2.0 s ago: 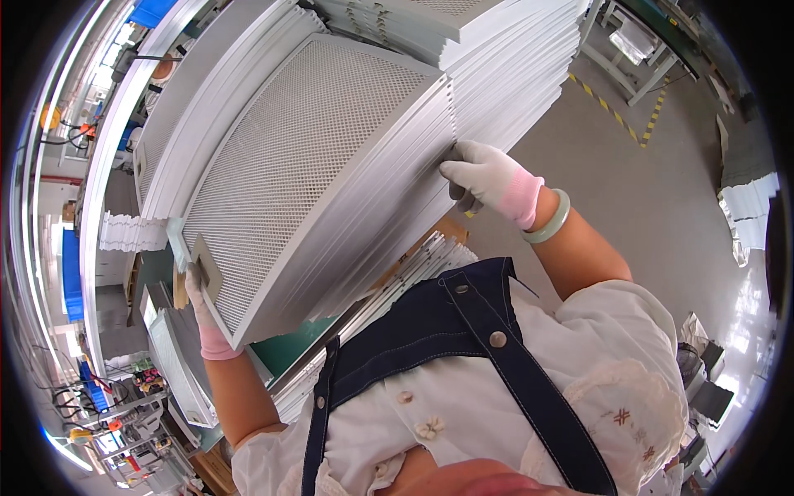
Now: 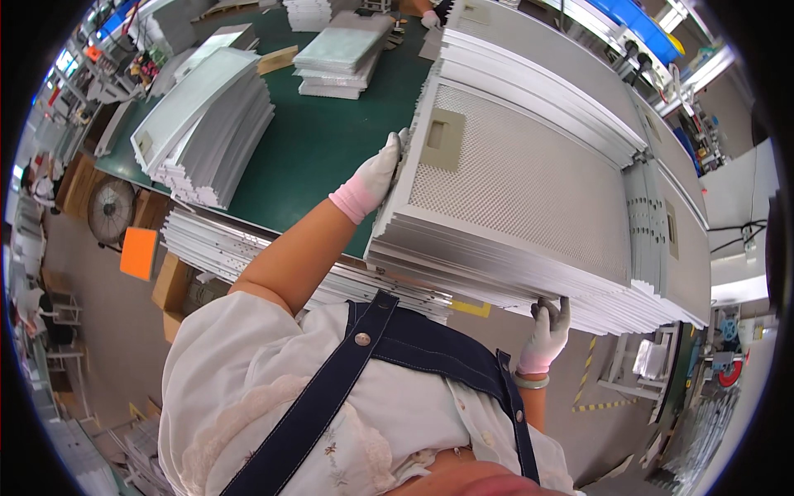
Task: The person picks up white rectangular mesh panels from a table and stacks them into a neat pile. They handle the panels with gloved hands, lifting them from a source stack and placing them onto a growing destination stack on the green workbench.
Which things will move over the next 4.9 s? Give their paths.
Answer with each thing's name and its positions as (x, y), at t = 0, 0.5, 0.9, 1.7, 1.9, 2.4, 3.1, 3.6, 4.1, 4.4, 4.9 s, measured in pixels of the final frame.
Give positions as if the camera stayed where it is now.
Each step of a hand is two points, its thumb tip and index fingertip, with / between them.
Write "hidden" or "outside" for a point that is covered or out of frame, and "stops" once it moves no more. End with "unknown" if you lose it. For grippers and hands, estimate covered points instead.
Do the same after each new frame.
bunch of white mesh panels: (196, 104) (196, 104) (186, 109) (214, 98) (217, 98) (191, 117) (305, 98) (550, 116) (546, 110) (522, 97) (549, 165)
left hand: (381, 141)/(417, 140) (310, 158)/(310, 145) (130, 162)/(142, 167) (147, 139)/(158, 150) (158, 140)/(167, 153) (135, 180)/(158, 165) (141, 151)/(157, 104) (397, 85)/(392, 0) (385, 99)/(382, 44) (355, 48)/(372, 35) (445, 59)/(460, 71)
right hand: (545, 310)/(565, 294) (522, 313)/(541, 302) (405, 290)/(413, 272) (230, 146)/(244, 144) (205, 116)/(216, 123) (186, 137)/(191, 138) (542, 91)/(640, 38) (642, 231)/(642, 201) (620, 225)/(626, 193) (660, 221)/(654, 184) (707, 180)/(698, 181)

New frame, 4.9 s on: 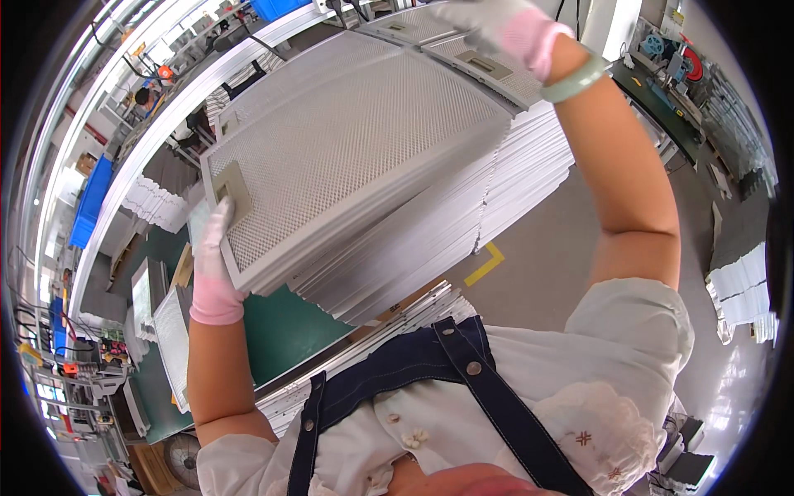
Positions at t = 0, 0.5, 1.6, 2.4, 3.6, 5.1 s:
bunch of white mesh panels: (354, 155) (361, 146) (317, 173) (241, 226) stops
single white mesh panel: (172, 341) (172, 341) (172, 341) (162, 365) (175, 374) hidden
left hand: (223, 199)/(243, 186) (238, 196)/(264, 187) (310, 270)/(253, 234) (186, 390)/(173, 392) (294, 405)/(268, 396) unknown
right hand: (435, 11)/(443, 16) (464, 194)/(499, 140) (417, 255)/(434, 192) (329, 358)/(286, 331) (346, 197)/(333, 143) (382, 349)/(377, 312)

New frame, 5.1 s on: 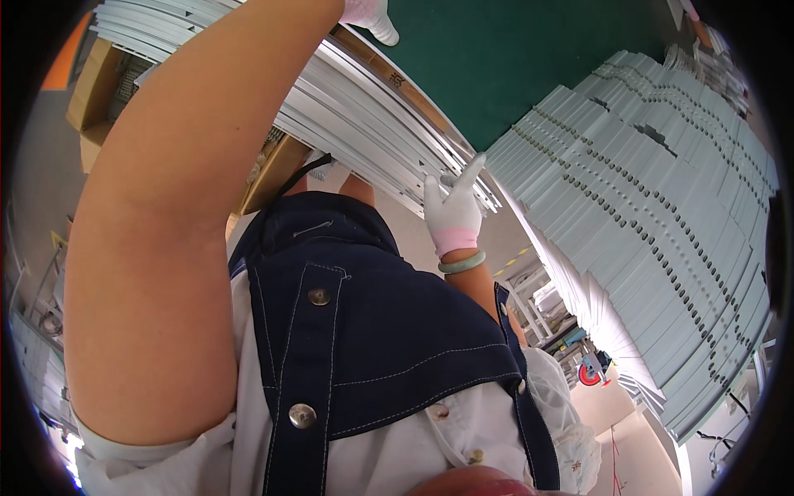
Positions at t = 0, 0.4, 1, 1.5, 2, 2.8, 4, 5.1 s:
right hand: (430, 182)/(484, 159) (434, 188)/(484, 161) (426, 183)/(480, 154) (430, 186)/(482, 158) (438, 193)/(482, 166) (450, 198)/(492, 170) (456, 209)/(498, 178) (469, 214)/(505, 188)

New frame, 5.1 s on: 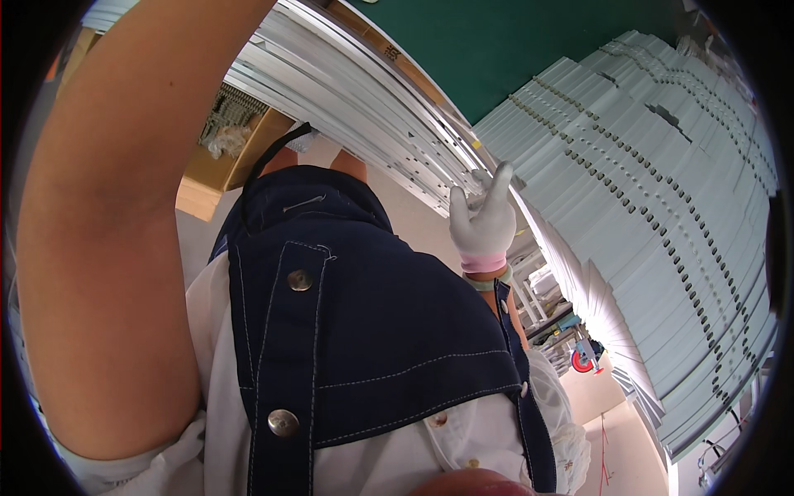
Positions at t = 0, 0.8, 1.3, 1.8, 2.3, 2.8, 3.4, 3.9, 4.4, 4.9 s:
right hand: (459, 190)/(500, 163) (449, 202)/(513, 170) (461, 212)/(521, 181) (464, 216)/(519, 184) (466, 222)/(513, 193) (473, 232)/(533, 195) (478, 240)/(543, 208) (483, 241)/(551, 217) (489, 243)/(556, 223) (496, 245)/(560, 229)

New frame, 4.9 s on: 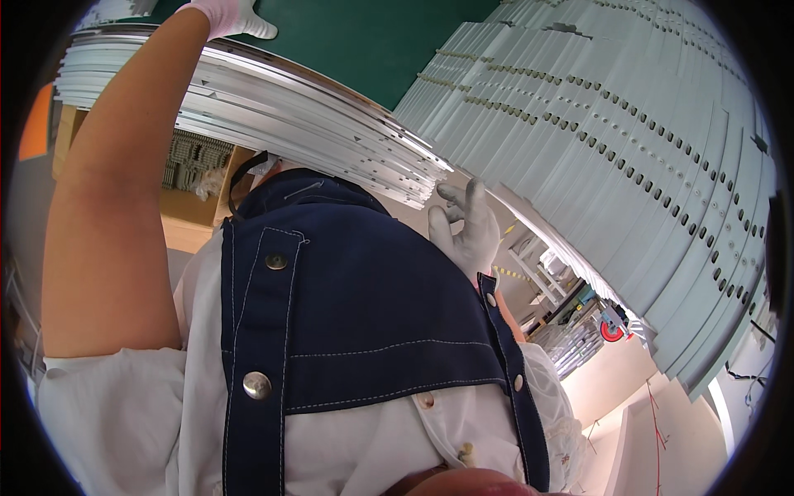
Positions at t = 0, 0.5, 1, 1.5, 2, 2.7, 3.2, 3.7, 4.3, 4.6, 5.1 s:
right hand: (435, 209)/(477, 171) (447, 216)/(483, 174) (448, 220)/(505, 178) (452, 219)/(510, 178) (457, 220)/(519, 183) (471, 223)/(535, 198) (478, 224)/(546, 207) (483, 228)/(557, 223) (503, 236)/(568, 243) (507, 237)/(574, 240) (516, 244)/(584, 249)

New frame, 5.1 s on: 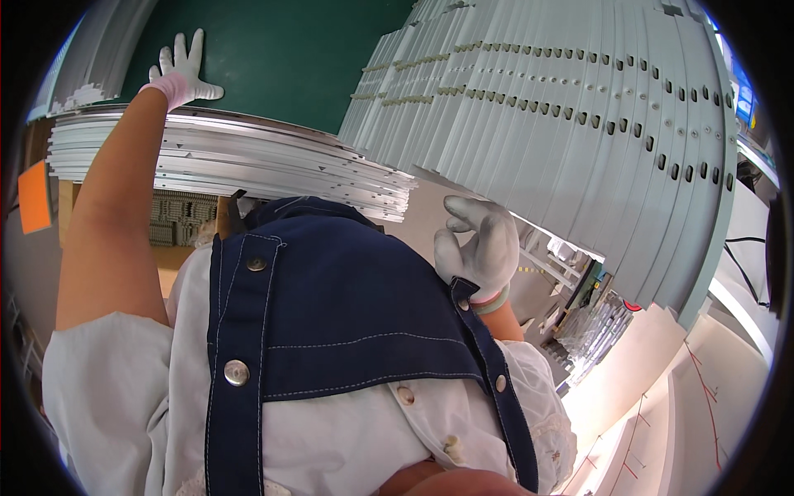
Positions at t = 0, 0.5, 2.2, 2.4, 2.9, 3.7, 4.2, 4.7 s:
right hand: (463, 223)/(501, 199) (447, 226)/(495, 197) (475, 232)/(535, 201) (477, 234)/(541, 207) (481, 229)/(548, 200) (491, 239)/(566, 218) (491, 240)/(574, 229) (512, 247)/(595, 241)

